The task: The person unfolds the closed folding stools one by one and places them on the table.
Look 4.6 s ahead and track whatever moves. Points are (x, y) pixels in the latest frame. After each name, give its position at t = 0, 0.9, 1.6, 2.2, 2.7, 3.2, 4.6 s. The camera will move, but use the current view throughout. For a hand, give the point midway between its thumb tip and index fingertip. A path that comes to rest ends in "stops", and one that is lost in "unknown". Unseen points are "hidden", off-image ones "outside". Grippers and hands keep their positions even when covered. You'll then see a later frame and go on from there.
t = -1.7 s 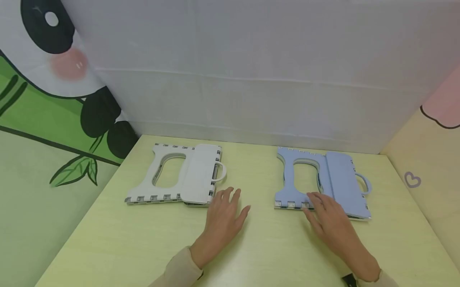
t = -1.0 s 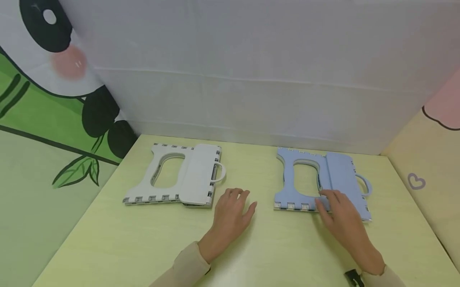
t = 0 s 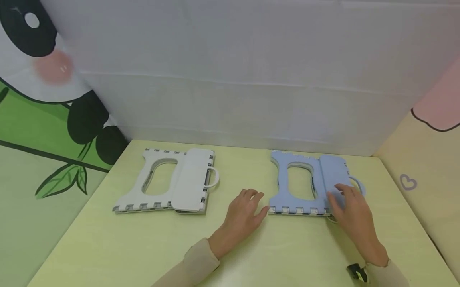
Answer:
left hand: (259, 201) (276, 200) (285, 202) (290, 205) stops
right hand: (325, 191) (342, 187) (351, 187) stops

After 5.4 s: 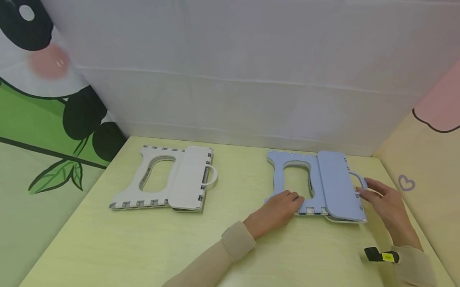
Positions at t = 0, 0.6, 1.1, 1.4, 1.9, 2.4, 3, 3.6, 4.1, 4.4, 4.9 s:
blue and white folding stool: (317, 184) (319, 184) (321, 182) (322, 180) (322, 178) (324, 176) (325, 173) (326, 170) (326, 168) stops
right hand: (352, 183) (357, 180) (360, 176) (363, 173) (364, 167) (366, 163) (368, 156) (365, 151) (361, 146) (358, 143) (354, 139)

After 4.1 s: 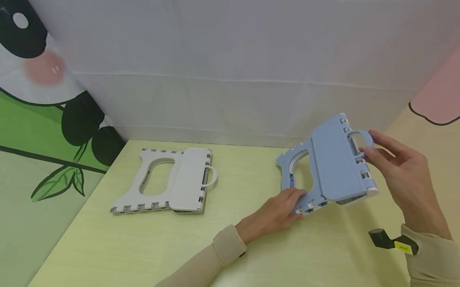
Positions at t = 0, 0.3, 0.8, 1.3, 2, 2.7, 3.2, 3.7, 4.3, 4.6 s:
blue and white folding stool: (324, 165) (323, 164) (323, 163) (322, 161) (318, 161) (315, 161) stops
right hand: (358, 143) (354, 140) (350, 137) (345, 134) (337, 132) (329, 131) (327, 129) (323, 128) stops

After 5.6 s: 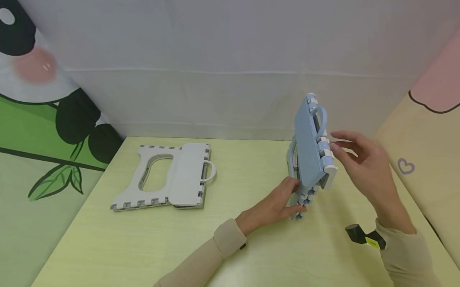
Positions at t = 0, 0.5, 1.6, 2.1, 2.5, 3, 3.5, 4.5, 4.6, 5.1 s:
right hand: (324, 142) (324, 154) (316, 174) (313, 180) (309, 185) (306, 189) (304, 190) stops

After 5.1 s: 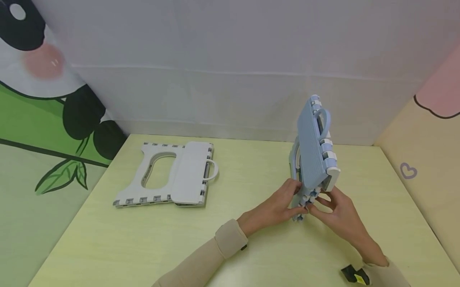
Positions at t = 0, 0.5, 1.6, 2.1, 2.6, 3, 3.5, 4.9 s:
left hand: (299, 199) (299, 199) (295, 198) (293, 198) (293, 197) (292, 196) (291, 197) (287, 195)
right hand: (303, 190) (304, 191) (310, 191) (314, 192) (318, 191) (321, 192) (323, 193) (328, 194)

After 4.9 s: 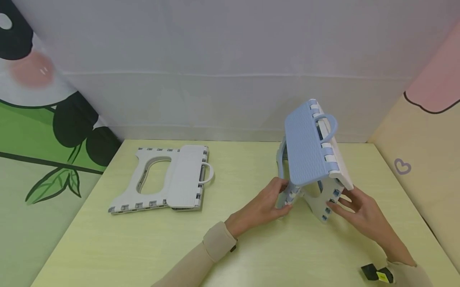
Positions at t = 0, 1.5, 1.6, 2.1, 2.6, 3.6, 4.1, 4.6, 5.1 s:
right hand: (325, 193) (330, 193) (330, 193) (332, 193) (334, 193) (337, 193) (336, 193) (337, 194) (340, 196)

